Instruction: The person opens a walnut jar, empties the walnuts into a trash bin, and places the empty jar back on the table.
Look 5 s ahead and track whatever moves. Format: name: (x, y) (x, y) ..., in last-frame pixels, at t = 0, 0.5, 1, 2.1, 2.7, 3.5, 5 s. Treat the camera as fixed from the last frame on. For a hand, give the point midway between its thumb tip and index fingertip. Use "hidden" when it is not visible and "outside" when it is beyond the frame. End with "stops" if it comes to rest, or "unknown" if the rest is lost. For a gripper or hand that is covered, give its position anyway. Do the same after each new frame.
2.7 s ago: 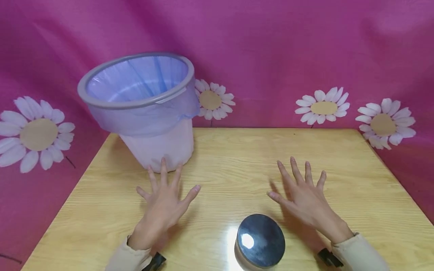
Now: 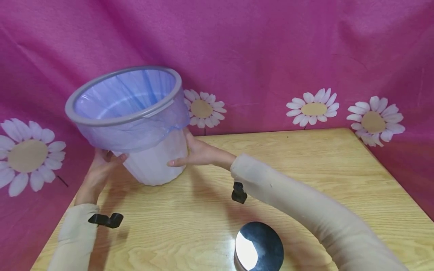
lavender trash bin with plastic liner: (135, 128) (134, 127) (136, 127) (155, 126) (169, 124) (199, 123) (232, 119)
left hand: (127, 144) (128, 142) (132, 143) (149, 143) (162, 141) (187, 145) (212, 136)
right hand: (178, 139) (172, 141) (172, 143) (193, 146) (206, 142) (230, 139) (258, 134)

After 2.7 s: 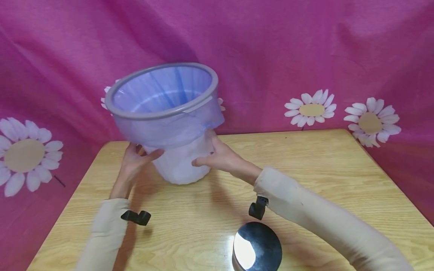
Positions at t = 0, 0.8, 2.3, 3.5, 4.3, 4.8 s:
lavender trash bin with plastic liner: (168, 123) (198, 123) (231, 119) (235, 118) (236, 120) (238, 123)
left hand: (161, 141) (186, 145) (211, 136) (210, 138) (205, 140) (203, 139)
right hand: (205, 142) (229, 139) (257, 134) (262, 133) (265, 133) (269, 138)

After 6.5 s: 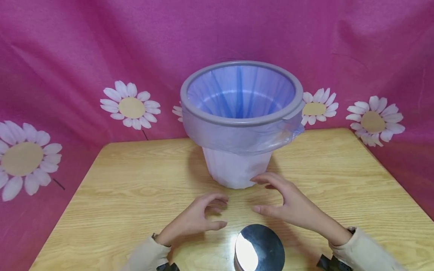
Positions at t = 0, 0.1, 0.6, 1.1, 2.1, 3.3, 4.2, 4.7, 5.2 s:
walnut jar with dark lid: (260, 250) (260, 250) (260, 250) (260, 250) (260, 249) (259, 242) (256, 217) (254, 215) (253, 214)
left hand: (229, 207) (231, 208) (236, 212) (242, 225) (252, 241) (255, 237) (252, 214) stops
right hand: (254, 191) (254, 199) (265, 214) (272, 225) (265, 239) (257, 234) (255, 213) (253, 212) (253, 209)

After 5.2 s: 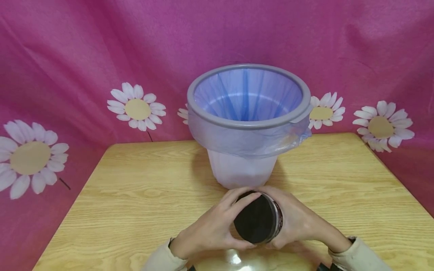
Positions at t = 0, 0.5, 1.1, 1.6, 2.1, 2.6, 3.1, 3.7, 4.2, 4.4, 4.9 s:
walnut jar with dark lid: (258, 218) (257, 219) (254, 219) (254, 218) (250, 222) stops
left hand: (259, 216) (261, 221) (257, 226) (256, 223) (255, 230) (255, 230) (257, 228) stops
right hand: (258, 213) (259, 215) (255, 219) (257, 214) (251, 219) (251, 220) (254, 218) (255, 218) (252, 220) stops

